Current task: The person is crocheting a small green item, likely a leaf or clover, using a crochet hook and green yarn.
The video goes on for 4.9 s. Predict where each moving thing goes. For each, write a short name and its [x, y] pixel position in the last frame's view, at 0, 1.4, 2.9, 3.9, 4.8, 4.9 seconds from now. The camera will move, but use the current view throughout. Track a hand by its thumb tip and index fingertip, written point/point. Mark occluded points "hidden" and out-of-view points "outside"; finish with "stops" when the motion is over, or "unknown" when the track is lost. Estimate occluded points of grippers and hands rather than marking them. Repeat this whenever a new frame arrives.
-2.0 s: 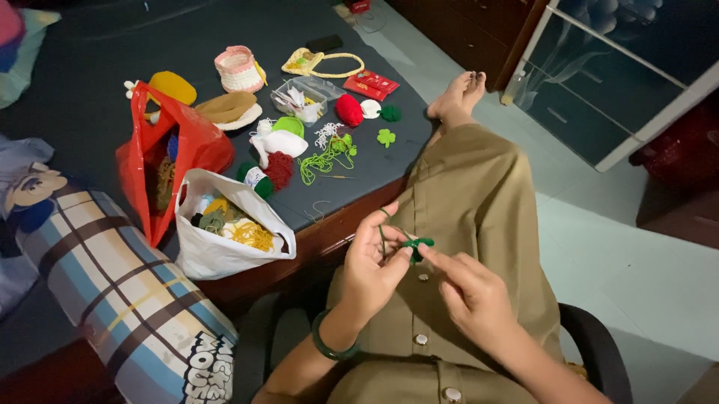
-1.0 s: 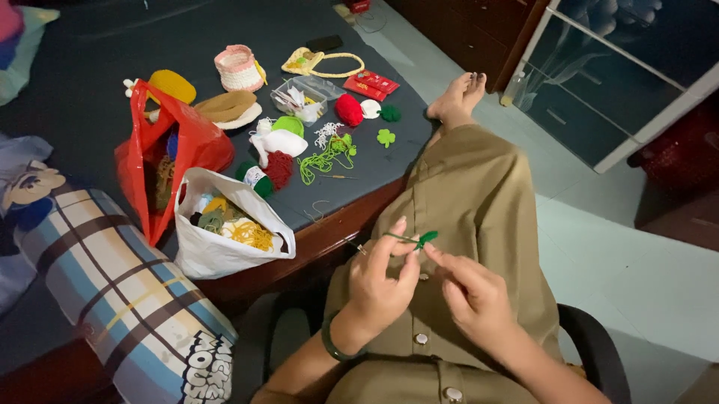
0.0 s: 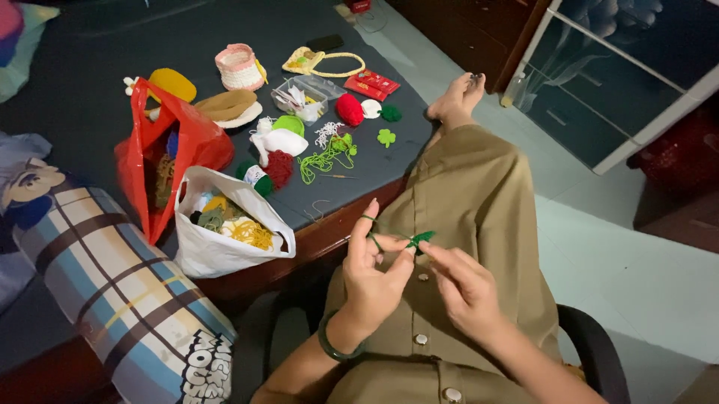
small dark green crochet piece: [419, 239] [413, 247] [406, 259] [437, 256] [430, 275] [432, 269]
yellow-handled crochet hook: [420, 249] [416, 251] [440, 272] [459, 247] [441, 265] [443, 267]
left hand: [409, 254]/[374, 206] [400, 254]/[384, 203] [407, 268]/[416, 218] [436, 265]/[424, 269] [424, 271]/[427, 228] [421, 267]/[427, 227]
right hand: [437, 272]/[423, 247] [440, 280]/[420, 251] [449, 276]/[436, 260] [463, 257]/[454, 234] [448, 274]/[437, 253] [453, 277]/[438, 254]

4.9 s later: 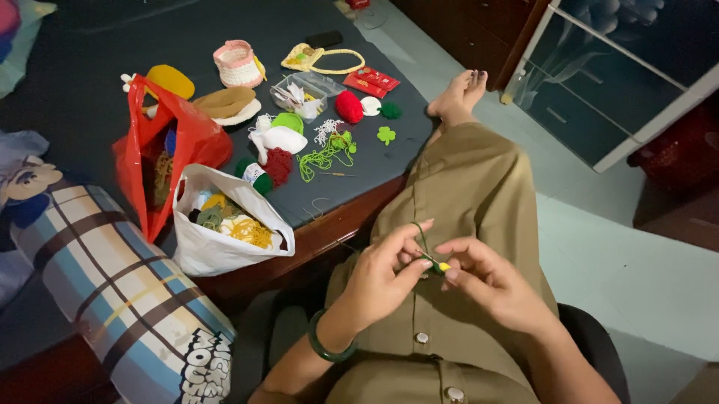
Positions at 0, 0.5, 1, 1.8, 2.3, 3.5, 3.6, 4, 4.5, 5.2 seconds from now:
small dark green crochet piece: [434, 268] [432, 259] [423, 261] [413, 267] [425, 271] [410, 262] [410, 262] [412, 262] [420, 263] [410, 264]
left hand: [422, 266]/[429, 226] [421, 259]/[414, 220] [414, 260]/[409, 216] [404, 263]/[411, 221] [416, 270]/[428, 236] [406, 256]/[415, 225] [405, 255]/[414, 226] [416, 259]/[431, 230] [418, 259]/[418, 226] [405, 255]/[417, 230]
right hand: [454, 277]/[439, 253] [452, 269]/[458, 234] [449, 272]/[462, 240] [452, 279]/[456, 241] [451, 278]/[430, 257] [450, 272]/[451, 235] [450, 274]/[449, 238] [449, 271]/[431, 253] [447, 265]/[456, 228] [450, 278]/[431, 243]

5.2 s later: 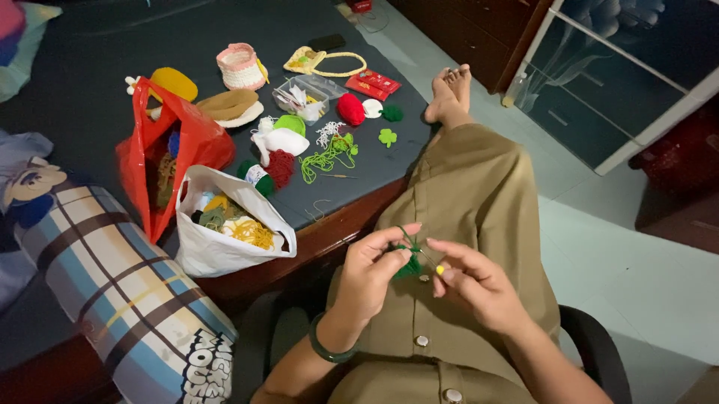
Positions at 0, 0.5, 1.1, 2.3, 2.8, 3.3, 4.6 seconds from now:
small dark green crochet piece: [409, 265] [430, 253] [408, 269] [416, 253] [428, 253] [418, 265] [420, 260]
left hand: [404, 256]/[416, 231] [423, 254]/[426, 218] [410, 261]/[419, 232] [426, 265]/[427, 233] [425, 251]/[430, 236] [414, 258]/[415, 251] [412, 249]/[432, 234]
right hand: [449, 278]/[430, 244] [452, 262]/[441, 250] [449, 264]/[453, 234] [449, 267]/[430, 243] [450, 261]/[438, 244] [444, 270]/[457, 232] [453, 266]/[434, 248]

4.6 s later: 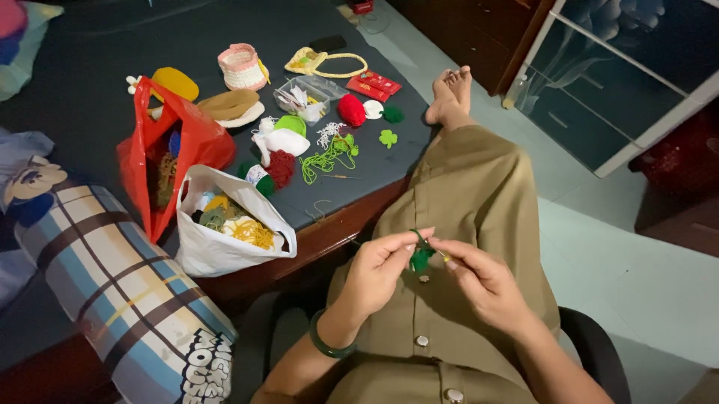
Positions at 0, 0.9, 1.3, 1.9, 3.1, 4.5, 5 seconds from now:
small dark green crochet piece: [420, 259] [431, 260] [421, 255] [409, 251] [400, 256] [398, 264] [400, 266]
yellow-handled crochet hook: [446, 259] [443, 259] [444, 258] [453, 252] [443, 259] [419, 254] [416, 255]
left hand: [413, 248]/[433, 233] [425, 255]/[433, 230] [428, 256]/[431, 240] [419, 254]/[425, 246] [417, 261]/[420, 226] [409, 258]/[418, 232] [409, 259]/[421, 234]
right hand: [453, 266]/[435, 248] [451, 262]/[431, 238] [452, 261]/[432, 237] [458, 257]/[445, 232] [448, 268]/[432, 251] [455, 283]/[424, 254] [453, 283]/[424, 256]

